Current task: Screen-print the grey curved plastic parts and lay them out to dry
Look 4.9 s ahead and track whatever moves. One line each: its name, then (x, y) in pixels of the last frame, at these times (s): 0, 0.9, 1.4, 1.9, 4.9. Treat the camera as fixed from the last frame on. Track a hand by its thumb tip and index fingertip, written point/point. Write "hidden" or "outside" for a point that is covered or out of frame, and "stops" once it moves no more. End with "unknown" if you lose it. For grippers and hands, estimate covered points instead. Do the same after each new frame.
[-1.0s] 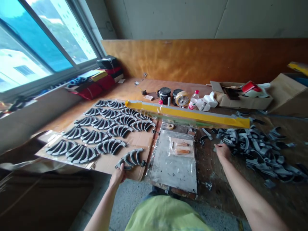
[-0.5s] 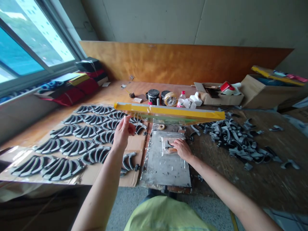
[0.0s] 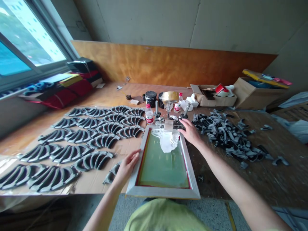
screen-printing frame with green mesh: (164, 160) (164, 160) (163, 160) (169, 126) (190, 122)
small squeegee: (169, 124) (173, 145) (169, 133) (171, 118) (171, 118)
bunch of grey curved plastic parts: (115, 172) (115, 172) (115, 172) (115, 172) (126, 144)
left hand: (139, 154)/(141, 150) (142, 158)/(141, 154) (141, 158)/(140, 153) (131, 120)/(138, 125) (134, 147)/(128, 147)
right hand: (180, 129)/(179, 122) (178, 146)/(174, 149) (171, 137)/(167, 130) (179, 145)/(179, 143) (208, 156)/(209, 157)

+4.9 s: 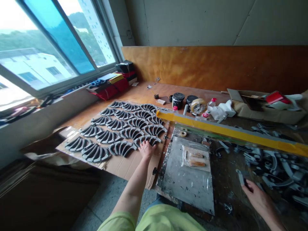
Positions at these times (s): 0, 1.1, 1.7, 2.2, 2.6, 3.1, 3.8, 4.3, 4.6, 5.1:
screen-printing frame with green mesh: (221, 133) (189, 154) (183, 168) (183, 168) (184, 169) (189, 158) (204, 127) (204, 127) (207, 130) (186, 171)
small squeegee: (203, 127) (203, 127) (195, 142) (197, 152) (195, 147) (199, 124) hidden hidden hidden (195, 136)
grey curved plastic part: (243, 180) hidden hidden hidden hidden (195, 158) (144, 161) (147, 164) stops
grey curved plastic part: hidden hidden hidden hidden hidden hidden (266, 181) (202, 159) (198, 158) hidden
left hand: (155, 145)/(149, 144) (160, 132)/(166, 139) (164, 158)/(162, 152) stops
right hand: (242, 183)/(242, 184) (205, 156)/(202, 156) (196, 145)/(194, 144) (199, 156)/(196, 158) (196, 152)/(191, 145) (213, 146)/(212, 145) (262, 188)/(257, 183) (202, 162)/(197, 156) (198, 162)/(191, 157) (199, 140)/(196, 133)

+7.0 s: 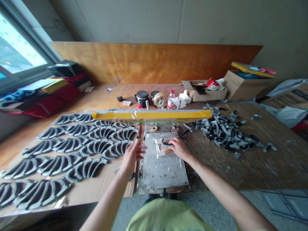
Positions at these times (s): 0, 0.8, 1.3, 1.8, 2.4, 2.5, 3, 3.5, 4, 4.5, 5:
screen-printing frame with green mesh: (155, 117) (155, 117) (155, 117) (156, 156) (157, 159) (157, 160) (158, 160) (158, 147) (157, 118) stops
small squeegee: hidden hidden hidden (163, 121) (165, 145) (167, 147) (166, 146) (163, 119) hidden hidden hidden
grey curved plastic part: (167, 142) (141, 159) (115, 176) stops
grey curved plastic part: hidden (210, 134) (169, 146) hidden hidden hidden hidden hidden (165, 146) (107, 188) (114, 181)
grey curved plastic part: hidden hidden hidden hidden hidden hidden hidden hidden hidden (187, 126) (184, 138)
right hand: (168, 150)/(167, 147) (212, 140)/(208, 140) (173, 148)/(168, 145) (181, 138)/(176, 135) (170, 144)/(166, 147) (172, 146)/(168, 150) (168, 147)/(164, 148) (178, 118)/(178, 113) (167, 153)/(166, 151) (185, 128)/(184, 130) (185, 140)/(184, 137)

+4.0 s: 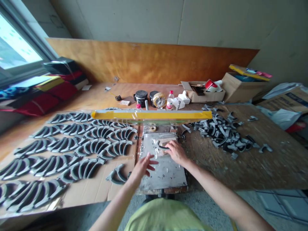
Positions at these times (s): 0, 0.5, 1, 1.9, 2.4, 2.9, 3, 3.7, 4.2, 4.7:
screen-printing frame with green mesh: (154, 117) (154, 117) (154, 117) (156, 160) (157, 160) (157, 161) (156, 160) (157, 118) (162, 118) (162, 118)
small squeegee: hidden hidden hidden (161, 127) (165, 146) (164, 145) (161, 131) hidden hidden hidden
grey curved plastic part: (164, 146) (104, 188) (112, 182) (95, 186) stops
grey curved plastic part: hidden (185, 127) (183, 138) hidden hidden hidden hidden (166, 145) (134, 170) (121, 176)
left hand: (150, 152)/(154, 156) (106, 184)/(113, 195) (113, 165)/(112, 176) (135, 161)/(133, 155) (136, 162)/(135, 158) (135, 161)/(135, 158) (135, 161)/(134, 157) (118, 120)/(126, 123) (141, 166)/(143, 172) unknown
right hand: (165, 153)/(165, 151) (184, 128)/(183, 130) (184, 140)/(183, 137) (166, 130)/(163, 122) (171, 146)/(167, 150) (167, 145)/(163, 146) (163, 135)/(158, 128) (172, 146)/(171, 142) (157, 165)/(154, 163) (182, 131)/(183, 132)

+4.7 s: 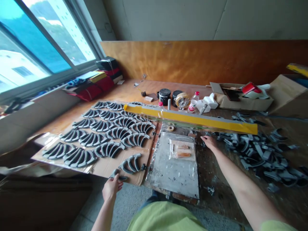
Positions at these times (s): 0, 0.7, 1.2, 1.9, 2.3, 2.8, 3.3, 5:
screen-printing frame with green mesh: (188, 120) (188, 120) (173, 158) (171, 161) (170, 162) (172, 160) (182, 121) (182, 121)
small squeegee: hidden hidden (181, 123) (180, 148) (178, 149) (183, 124) hidden hidden
grey curved plastic part: (138, 168) (115, 172) stops
grey curved plastic part: (204, 139) (180, 149) hidden hidden hidden hidden (182, 149) hidden
right hand: (202, 138)/(203, 139) (184, 152)/(178, 149) (203, 137)/(199, 131) (188, 149)/(181, 151) (184, 150)/(179, 150) (188, 126)/(188, 114) (188, 152)/(189, 149) (158, 188)/(156, 191)

